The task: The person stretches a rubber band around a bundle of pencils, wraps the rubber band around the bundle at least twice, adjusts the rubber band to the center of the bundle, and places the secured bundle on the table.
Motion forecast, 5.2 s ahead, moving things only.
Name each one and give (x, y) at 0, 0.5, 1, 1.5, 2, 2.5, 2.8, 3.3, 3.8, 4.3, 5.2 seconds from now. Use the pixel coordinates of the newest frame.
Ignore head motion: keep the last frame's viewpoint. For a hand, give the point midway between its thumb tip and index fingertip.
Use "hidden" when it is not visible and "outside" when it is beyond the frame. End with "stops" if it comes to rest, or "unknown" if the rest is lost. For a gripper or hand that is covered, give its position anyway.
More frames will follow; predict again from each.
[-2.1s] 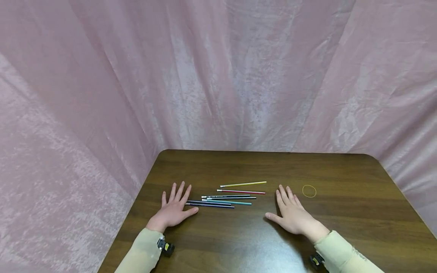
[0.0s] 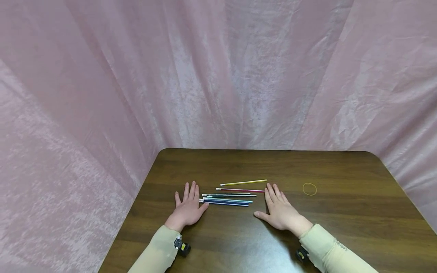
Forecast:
bunch of colored pencils: (231, 196) (235, 194) (238, 194) (239, 194) (239, 194) (239, 194) (242, 192) stops
left hand: (201, 193) (208, 192) (213, 192) unknown
right hand: (257, 199) (255, 200) (256, 198) (257, 198) (255, 198) (261, 193) (260, 188) (258, 189) (261, 191) (261, 187) (260, 186)

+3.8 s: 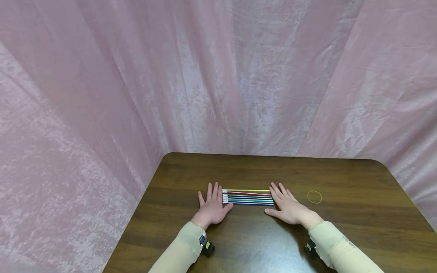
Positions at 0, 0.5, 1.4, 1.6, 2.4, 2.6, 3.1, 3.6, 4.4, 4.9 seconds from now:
left hand: (225, 194) (224, 192) (225, 194) (232, 193) (242, 196) (242, 197) (242, 198) (242, 200) stops
right hand: (265, 197) (265, 193) (264, 192) (259, 193) (253, 197) (254, 197) (254, 198) (254, 201) stops

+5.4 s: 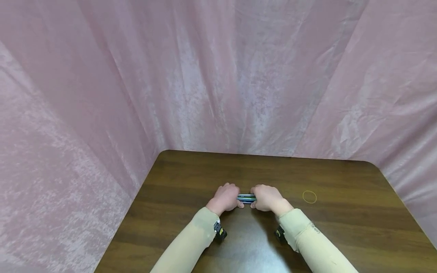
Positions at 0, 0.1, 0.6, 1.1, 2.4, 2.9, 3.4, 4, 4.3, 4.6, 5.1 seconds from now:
bunch of colored pencils: (247, 199) (246, 199) (246, 199) (245, 197) (247, 188) (246, 188) (243, 189) stops
left hand: (238, 202) (238, 202) (238, 202) (239, 200) (239, 186) (234, 186) (234, 191) (233, 186) stops
right hand: (250, 201) (250, 201) (250, 203) (250, 200) (257, 189) (261, 190) (266, 188) (264, 188) (262, 188) stops

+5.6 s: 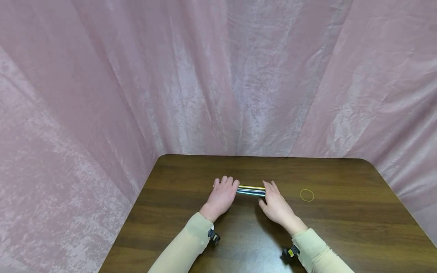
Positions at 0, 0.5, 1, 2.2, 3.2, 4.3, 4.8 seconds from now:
bunch of colored pencils: (240, 190) (239, 189) (239, 190) (238, 191) (235, 190) (230, 193) (230, 193)
left hand: (232, 187) (232, 187) (232, 189) (230, 190) (227, 187) (223, 190) (224, 191)
right hand: (260, 190) (257, 191) (258, 192) (256, 190) (275, 187) (305, 200) (305, 201)

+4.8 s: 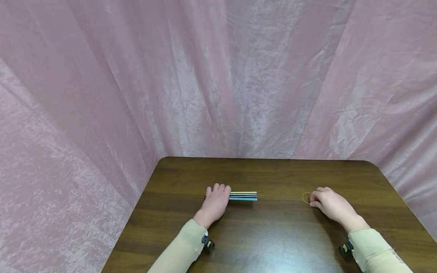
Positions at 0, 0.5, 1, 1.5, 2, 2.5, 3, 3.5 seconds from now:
bunch of colored pencils: (231, 196) (232, 196) (233, 195) (237, 195) (240, 194) (240, 197) stops
yellow rubber band: (309, 198) (307, 197) (299, 196) (286, 195) (271, 191) (268, 193) (268, 193) (265, 195)
left hand: (225, 194) (225, 194) (226, 195) (230, 194) (232, 194) (232, 199) stops
right hand: (308, 205) (306, 203) (298, 197) (284, 191) (270, 189) (266, 191) (268, 191) (265, 194)

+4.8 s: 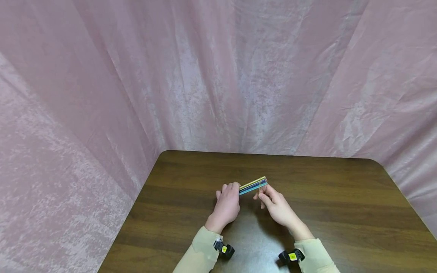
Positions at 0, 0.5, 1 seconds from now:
yellow rubber band: (259, 187) (257, 193) (249, 196)
right hand: (256, 195) (252, 208) (250, 209)

